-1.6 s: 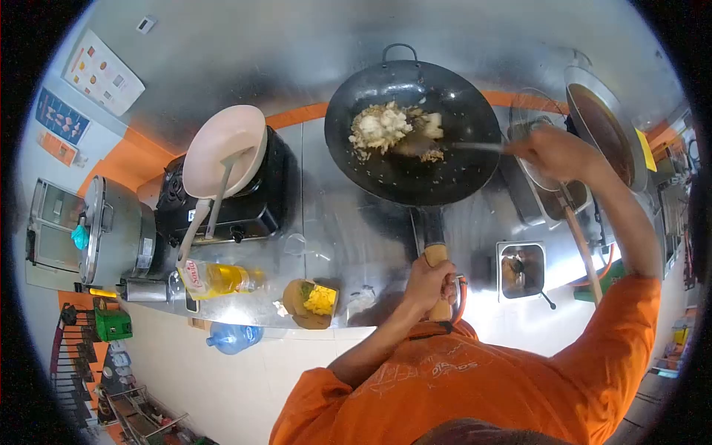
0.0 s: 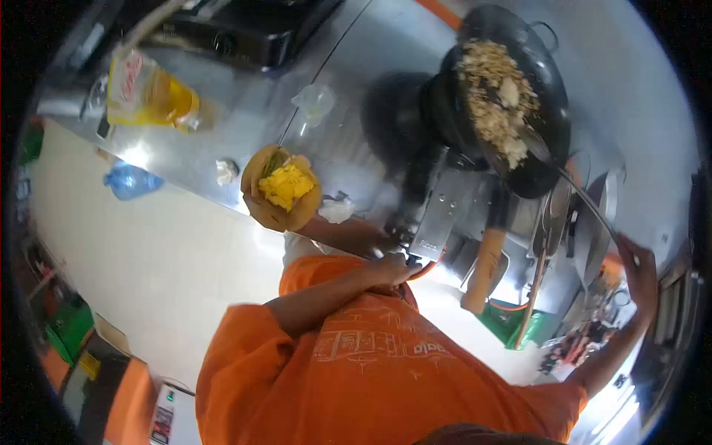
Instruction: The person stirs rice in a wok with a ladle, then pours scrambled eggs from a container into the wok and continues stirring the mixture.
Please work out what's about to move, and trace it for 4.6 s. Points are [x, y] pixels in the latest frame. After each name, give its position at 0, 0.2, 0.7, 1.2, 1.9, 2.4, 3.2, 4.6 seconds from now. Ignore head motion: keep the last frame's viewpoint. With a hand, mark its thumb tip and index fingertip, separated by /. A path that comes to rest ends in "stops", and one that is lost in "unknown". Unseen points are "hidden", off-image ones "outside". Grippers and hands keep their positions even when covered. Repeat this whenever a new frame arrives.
black wok with wooden handle: [510, 106] [510, 106] [510, 106] [510, 106] [510, 106] [556, 172] [574, 146] [551, 163]
long metal ladle: [570, 180] [596, 212] [595, 223] [578, 225] [580, 223] [579, 217] [614, 236] [614, 201]
left hand: [418, 269]/[403, 279] [460, 305]/[451, 297] [465, 312]/[462, 303] [470, 295]/[468, 302] [481, 312]/[466, 299] [540, 288]/[534, 286] [513, 303]/[510, 306] [534, 283]/[530, 281]
right hand: [624, 246]/[622, 232] [636, 268]/[634, 261] [622, 279]/[622, 265] [605, 279]/[605, 270] [606, 270]/[605, 260] [590, 252]/[588, 245] [610, 280]/[608, 276] [636, 216]/[638, 216]

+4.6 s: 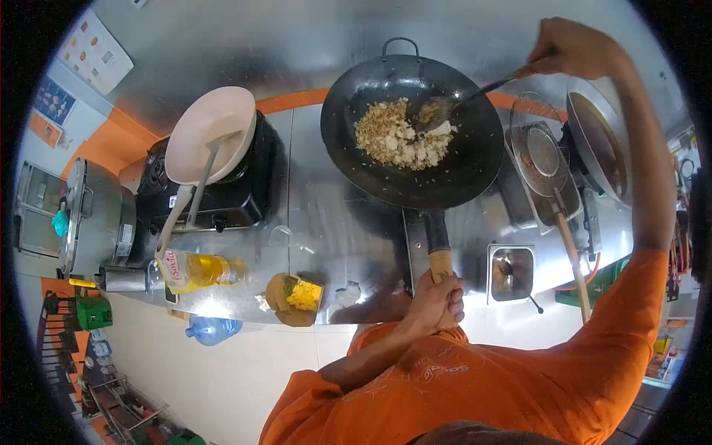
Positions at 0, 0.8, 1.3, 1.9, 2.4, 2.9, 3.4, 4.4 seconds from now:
long metal ladle: [478, 92] [479, 130] [464, 104] [473, 98] [479, 102] [452, 97] [464, 103] [437, 103]
right hand: [522, 69]/[533, 66] [549, 129]/[549, 122] [528, 81]/[525, 78] [532, 77]/[540, 71] [536, 78]/[532, 72] [512, 70]/[514, 64] [533, 77]/[537, 72] [498, 82]/[502, 77]

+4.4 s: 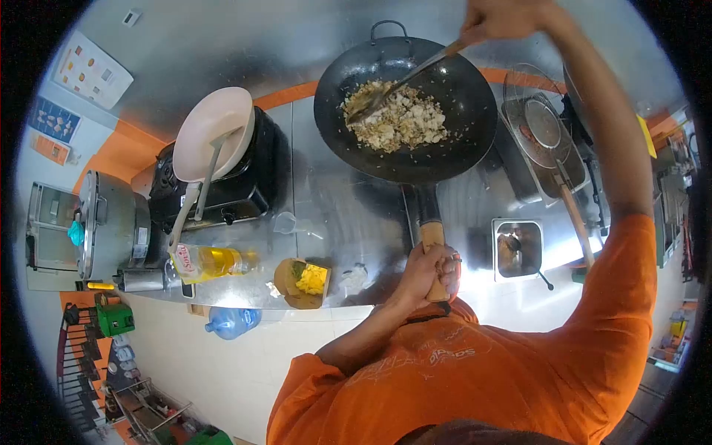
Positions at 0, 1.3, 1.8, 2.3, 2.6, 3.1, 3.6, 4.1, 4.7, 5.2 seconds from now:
black wok with wooden handle: [405, 113] [412, 87] [411, 113] [408, 114] [409, 116] [412, 117] [413, 120] [415, 118] [423, 112] [424, 112]
long metal ladle: [412, 75] [502, 81] [491, 139] [458, 137] [439, 130] [447, 134] [452, 134] [472, 87] [439, 53] [394, 40]
left hand: [451, 250]/[449, 253] [434, 259]/[428, 267] [459, 249]/[454, 246] [457, 242]/[458, 243] [460, 247]/[460, 244] [458, 247]/[459, 244] [458, 247]/[459, 245] [453, 249]/[451, 250] [448, 246]/[445, 243] [445, 246]/[441, 245]
right hand: [469, 46]/[475, 41] [589, 101]/[589, 85] [557, 129]/[548, 123] [521, 150]/[510, 144] [504, 149]/[493, 141] [511, 150]/[500, 142] [516, 145]/[507, 141] [529, 79]/[535, 78] [487, 29]/[494, 29] [434, 6]/outside

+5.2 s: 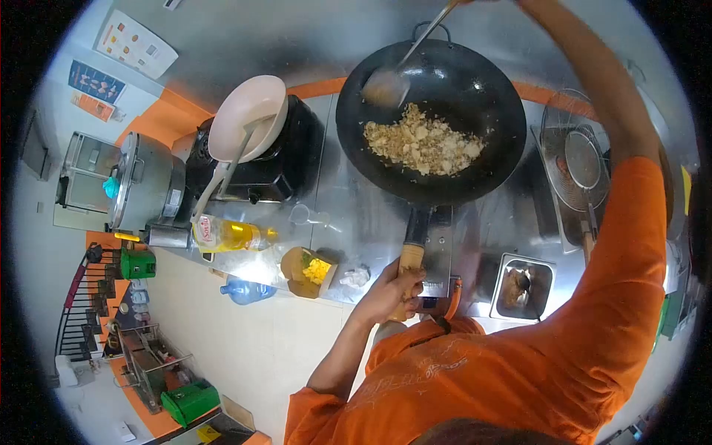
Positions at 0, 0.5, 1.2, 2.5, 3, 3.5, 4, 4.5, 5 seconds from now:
black wok with wooden handle: [431, 126] [430, 128] [399, 144] [415, 137] [414, 138] [412, 141] stops
long metal ladle: [417, 42] [491, 58] [524, 122] [441, 159] [447, 148] [449, 147] [449, 152] [446, 146] [445, 117]
left hand: [423, 275]/[422, 272] [428, 265]/[428, 264] [380, 273]/[378, 277] [435, 284]/[434, 279] [435, 278]/[435, 275] [434, 277]/[435, 275] [433, 279]/[436, 277] [429, 280]/[432, 279] [430, 273]/[430, 273]
right hand: [462, 7]/[466, 1] [514, 24]/[534, 18] [620, 136]/[634, 119] [500, 194]/[496, 184] [500, 182]/[498, 178] [505, 192]/[502, 184] [508, 197]/[507, 187] [501, 198]/[501, 194] [502, 118]/[496, 111]

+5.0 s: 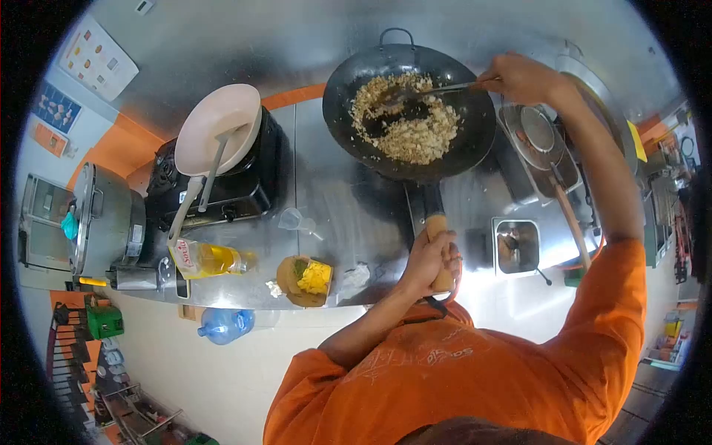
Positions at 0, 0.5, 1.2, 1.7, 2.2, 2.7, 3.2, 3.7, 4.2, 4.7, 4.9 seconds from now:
black wok with wooden handle: [409, 116] [411, 113] [416, 114] [411, 111] [411, 112] [413, 78] [422, 75] [431, 54] [415, 87] [417, 103] [418, 104]
long metal ladle: [439, 90] [463, 69] [470, 94] [453, 120] [493, 111] [506, 81] [493, 82] [497, 55] [506, 108] [479, 124] [479, 116]
left hand: [453, 233]/[450, 235] [454, 232]/[451, 234] [453, 232]/[450, 234] [453, 229]/[450, 232] [446, 242]/[438, 239] [443, 264]/[440, 279] [446, 242]/[454, 241] [442, 261]/[455, 272] [467, 222]/[461, 218] [469, 234]/[463, 231] [473, 233]/[468, 231]
right hand: [491, 84]/[482, 81] [505, 55]/[503, 51] [521, 78]/[538, 83] [507, 124]/[505, 122] [532, 106]/[534, 105] [576, 110]/[580, 103] [568, 109]/[575, 105] [581, 114]/[585, 111] [560, 102]/[558, 99] [524, 129]/[522, 129] [520, 129]/[520, 132]

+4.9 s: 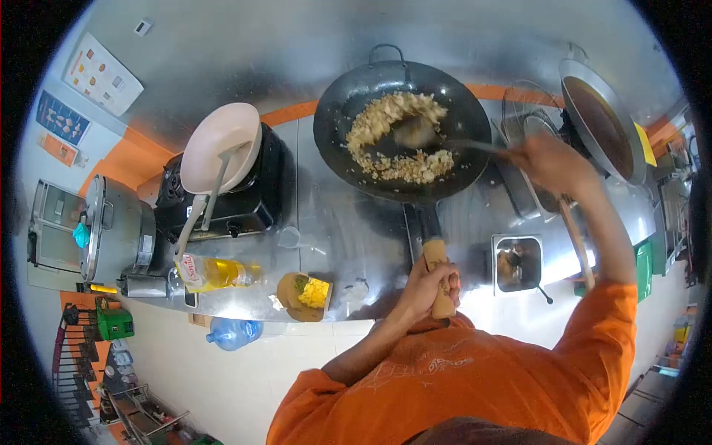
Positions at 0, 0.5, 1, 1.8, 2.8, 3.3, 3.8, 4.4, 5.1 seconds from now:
black wok with wooden handle: [402, 133] [403, 135] [404, 136] [403, 139] [418, 131] [419, 130] [420, 130] [421, 139] [402, 142]
long metal ladle: [465, 144] [469, 146] [468, 154] [457, 165] [437, 72] [423, 70] [410, 68] [486, 116] [460, 170]
left hand: [455, 264]/[452, 262] [453, 259]/[453, 259] [449, 261]/[450, 259] [445, 272]/[446, 269] [442, 281]/[438, 263] unknown
right hand: [508, 157]/[509, 158] [515, 161]/[517, 163] [514, 162]/[512, 160] [510, 174]/[510, 172] [481, 55]/[488, 48] unknown

